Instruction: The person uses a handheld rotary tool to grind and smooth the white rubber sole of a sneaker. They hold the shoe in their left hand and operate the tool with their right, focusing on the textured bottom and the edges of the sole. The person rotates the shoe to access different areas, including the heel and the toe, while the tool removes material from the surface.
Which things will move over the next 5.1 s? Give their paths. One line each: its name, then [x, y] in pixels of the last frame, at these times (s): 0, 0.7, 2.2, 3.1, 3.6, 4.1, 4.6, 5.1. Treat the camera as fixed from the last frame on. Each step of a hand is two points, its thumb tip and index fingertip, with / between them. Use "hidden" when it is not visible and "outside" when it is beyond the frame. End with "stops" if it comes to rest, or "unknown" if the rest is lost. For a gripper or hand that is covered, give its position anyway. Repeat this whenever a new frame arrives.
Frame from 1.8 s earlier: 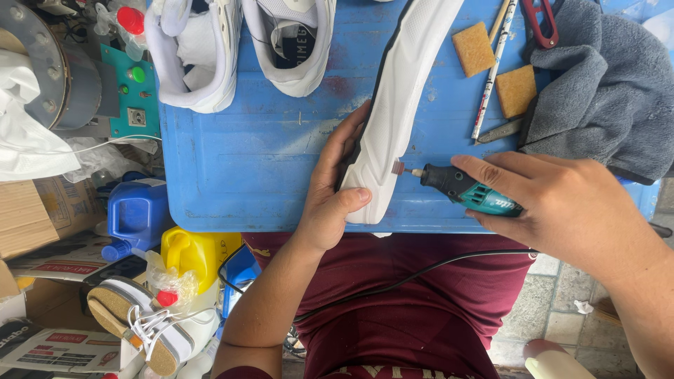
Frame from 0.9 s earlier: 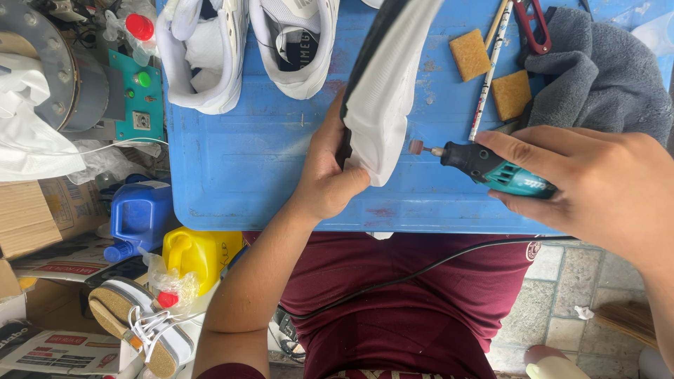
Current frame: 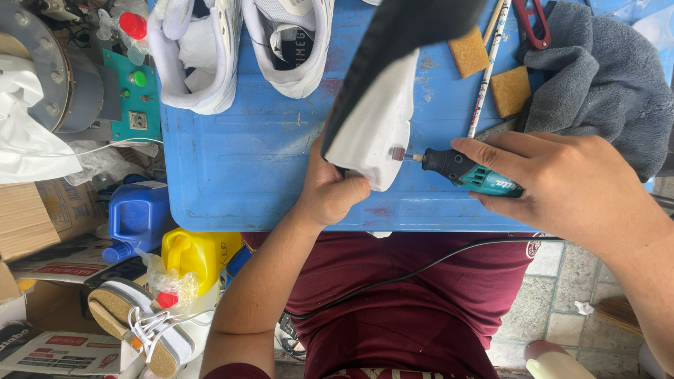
teal and black rotary tool: [479, 176] [484, 174] [493, 165] [499, 153] [491, 154] [487, 162] [518, 176] [522, 177]
white perforated sneaker sole: [388, 79] [400, 80] [330, 210] [362, 201] [358, 197] [356, 197] [341, 200] [369, 175]
left hand: [363, 180]/[380, 112] [370, 185]/[375, 92] [386, 173]/[367, 124] [384, 169]/[372, 158] [385, 176]/[366, 157] [383, 178]/[365, 159] [348, 139]/[350, 102] [354, 181]/[358, 122]
right hand: [479, 198]/[461, 141] [485, 202]/[470, 138] [493, 192]/[485, 131] [493, 177]/[488, 114] [490, 181]/[482, 118] [485, 192]/[478, 127] [499, 210]/[496, 133] [504, 210]/[505, 132]

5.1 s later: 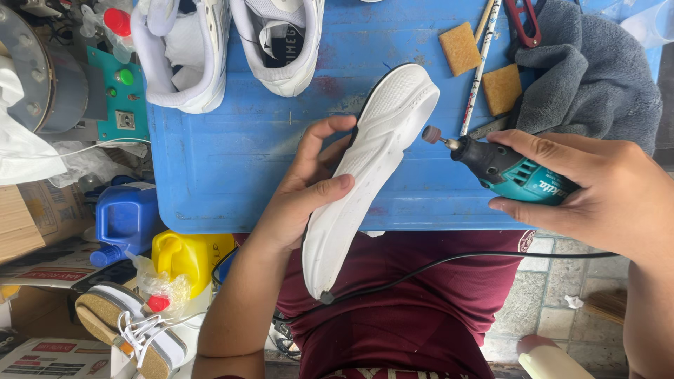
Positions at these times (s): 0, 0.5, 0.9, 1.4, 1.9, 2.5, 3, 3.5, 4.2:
teal and black rotary tool: [516, 175] [494, 152] [484, 165] [491, 165] [480, 184] [483, 176] [472, 195] [472, 194] [483, 177]
white perforated sneaker sole: [363, 174] [367, 167] [368, 163] [371, 154] [371, 153] [374, 152] [370, 150] [371, 144] [374, 100]
left hand: [348, 181]/[352, 121] [353, 168]/[356, 107] [351, 166]/[354, 105] [335, 159]/[353, 101] [339, 158]/[358, 100] [343, 159]/[356, 101] [335, 155]/[359, 97] [340, 151]/[359, 94] [358, 118]/[350, 39]
right hand: [499, 207]/[499, 130] [484, 183]/[481, 115] [475, 197]/[473, 132] [483, 195]/[478, 126] [474, 215]/[460, 148] [479, 207]/[473, 139] [470, 222]/[452, 159] [475, 222]/[450, 161] [480, 201]/[459, 139]

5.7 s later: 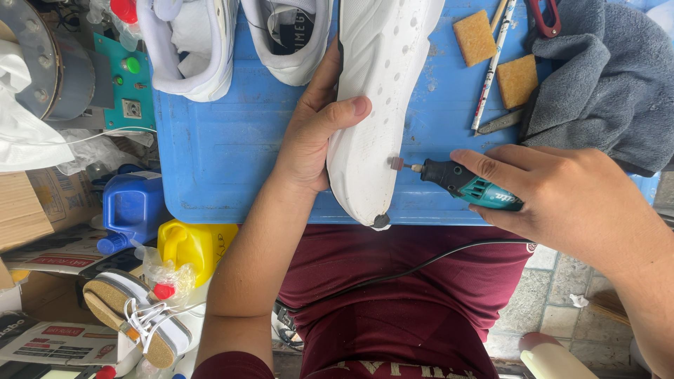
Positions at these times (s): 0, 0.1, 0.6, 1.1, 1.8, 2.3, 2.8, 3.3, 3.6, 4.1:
teal and black rotary tool: [479, 188] [475, 196] [474, 205] [496, 171] [482, 178] [480, 185] [477, 194] [481, 186] [476, 194] [474, 197]
white perforated sneaker sole: [381, 89] [381, 89] [379, 89] [362, 70] [362, 69] [355, 70] [357, 71] [358, 71] [363, 71] [354, 70]
left hand: [363, 111]/[354, 30] [361, 109]/[351, 31] [360, 112]/[354, 31] [343, 120]/[324, 28] [345, 139]/[333, 53] [342, 142]/[328, 54] [345, 145]/[330, 58] [347, 147]/[334, 65] [352, 156]/[343, 81] [350, 159]/[337, 89]
right hand: [483, 215]/[459, 157] [482, 221]/[455, 164] [483, 231]/[452, 173] [495, 193]/[477, 131] [484, 204]/[466, 145] [482, 211]/[462, 153] [484, 219]/[460, 162] [486, 209]/[466, 152] [492, 222]/[460, 159] [484, 225]/[456, 162]

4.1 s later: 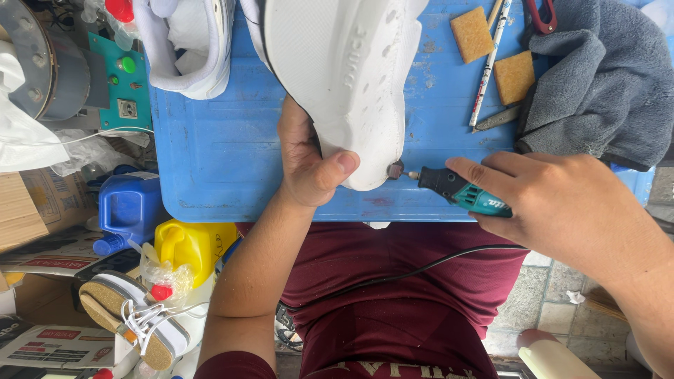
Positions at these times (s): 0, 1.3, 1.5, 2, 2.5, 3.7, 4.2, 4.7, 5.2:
teal and black rotary tool: [474, 195] [567, 194] [573, 192] [646, 181] [673, 188] [662, 181] [653, 173] [640, 171] [554, 163]
white perforated sneaker sole: [353, 68] [399, 136] [399, 136] [399, 136] [399, 136] outside outside outside outside
white perforated sneaker sole: hidden outside outside outside [551, 168] [507, 170] [507, 170] [500, 179] [416, 210]
left hand: [349, 157]/[337, 87] [391, 201]/[333, 111] [430, 33]/outside [438, 37]/outside [494, 243]/[482, 172] [469, 109]/[442, 49] [415, 101]/[405, 46] [473, 192]/[471, 145] [389, 178]/[428, 180]
right hand: [484, 222]/[456, 160] [565, 219]/[539, 143] [566, 220]/[537, 142] [654, 210]/[633, 143] outside [670, 198]/[661, 146] [667, 183]/[664, 137] [655, 170]/[644, 131] [564, 175]/[546, 116]

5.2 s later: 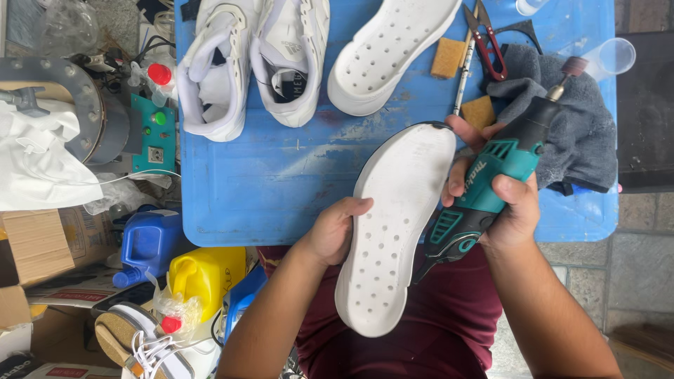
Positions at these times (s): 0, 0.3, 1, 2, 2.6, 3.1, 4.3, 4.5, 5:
teal and black rotary tool: [497, 177] [492, 166] [461, 167] [445, 186] [441, 195] [444, 187] [441, 192] [439, 203] [444, 195]
white perforated sneaker sole: [395, 226] [337, 223] [333, 218] [333, 218] [332, 219] [337, 219] [336, 219] [336, 219] [336, 203]
left hand: [369, 198]/[406, 201] [322, 172]/[365, 183] [318, 154]/[351, 161] [316, 153]/[352, 158] [319, 154]/[361, 169] [322, 158]/[359, 174] [324, 160]/[362, 180] [325, 160]/[363, 184] [313, 185]/[343, 172]
right hand: [503, 184]/[487, 141] [485, 169]/[492, 124] [454, 194]/[441, 134] [441, 212]/[425, 158] [435, 223]/[417, 168] [442, 214]/[427, 160] [433, 219]/[420, 166] [432, 229]/[411, 177] [440, 223]/[419, 168]

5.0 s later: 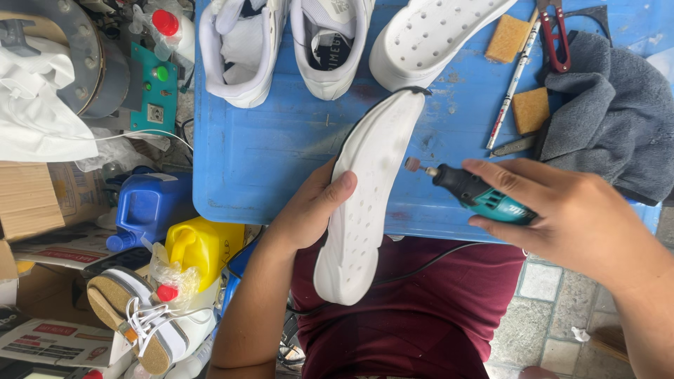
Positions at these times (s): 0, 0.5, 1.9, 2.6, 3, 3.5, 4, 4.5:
teal and black rotary tool: [491, 199] [496, 172] [472, 220] [517, 186] [506, 172] [498, 185] [489, 207] [488, 206]
white perforated sneaker sole: [369, 195] [377, 194] [370, 186] [387, 117] [394, 126] [391, 128] [383, 120] [383, 127]
left hand: [350, 173]/[375, 159] [362, 187]/[379, 144] [339, 181]/[375, 169] [345, 114]/[391, 110] [357, 127]/[402, 119] [353, 133]/[395, 115] [351, 128]/[392, 114] [358, 135]/[386, 106]
right hand: [481, 228]/[467, 166] [487, 196]/[477, 132] [460, 248]/[437, 188] [503, 214]/[493, 148] [498, 196]/[477, 133] [495, 207]/[470, 153] [496, 228]/[458, 176] [497, 226]/[458, 175]

